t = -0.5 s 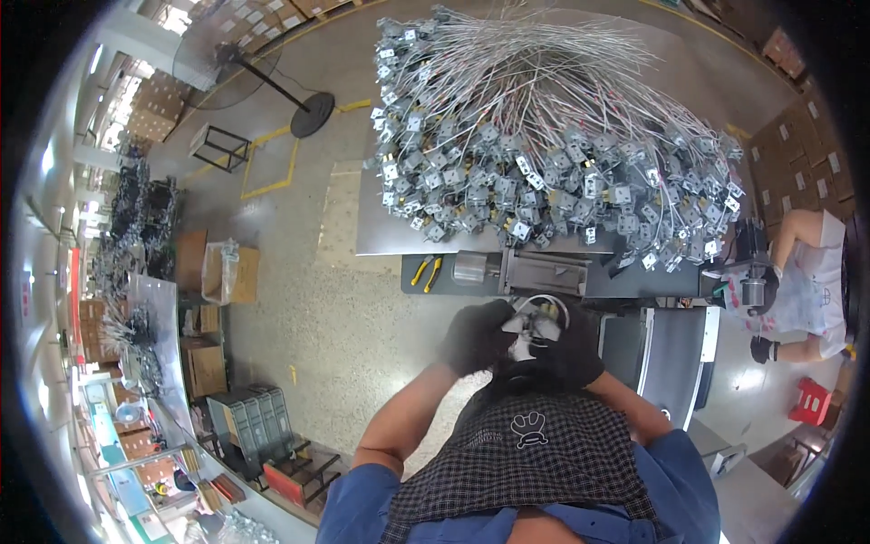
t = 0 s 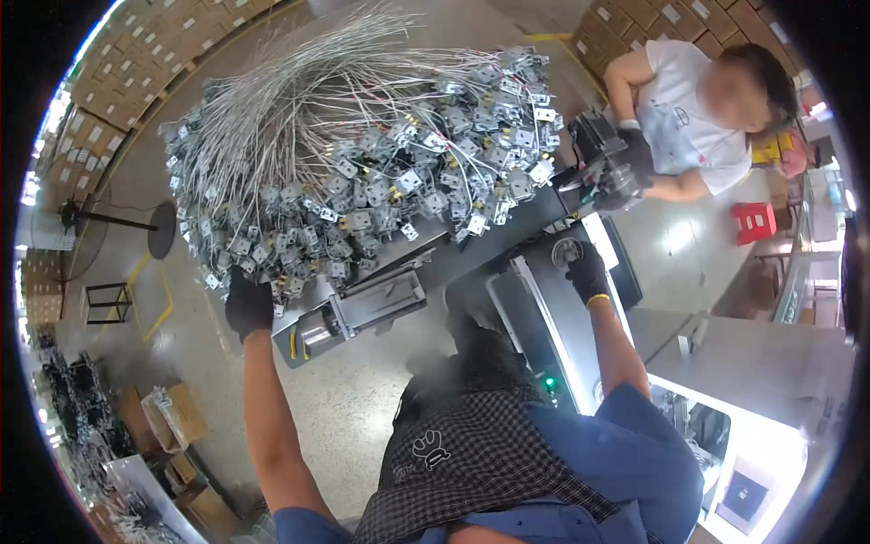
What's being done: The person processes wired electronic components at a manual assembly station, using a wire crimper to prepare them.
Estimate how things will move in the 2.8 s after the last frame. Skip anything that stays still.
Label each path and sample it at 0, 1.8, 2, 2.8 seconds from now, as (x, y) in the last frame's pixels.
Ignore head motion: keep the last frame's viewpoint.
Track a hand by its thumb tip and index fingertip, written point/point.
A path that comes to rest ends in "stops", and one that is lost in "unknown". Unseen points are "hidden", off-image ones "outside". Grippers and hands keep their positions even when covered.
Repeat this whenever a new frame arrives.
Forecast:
metal component with coiled wire: (567, 253) (539, 296) (539, 296) hidden
metal component with wire lead: (249, 269) (314, 334) (314, 334) (305, 347)
left hand: (266, 279)/(236, 266) outside (435, 489)/(432, 483) (323, 362)/(327, 345)
right hand: (573, 261)/(573, 244) (329, 346)/(331, 361) (345, 362)/(346, 376) (311, 346)/(285, 320)

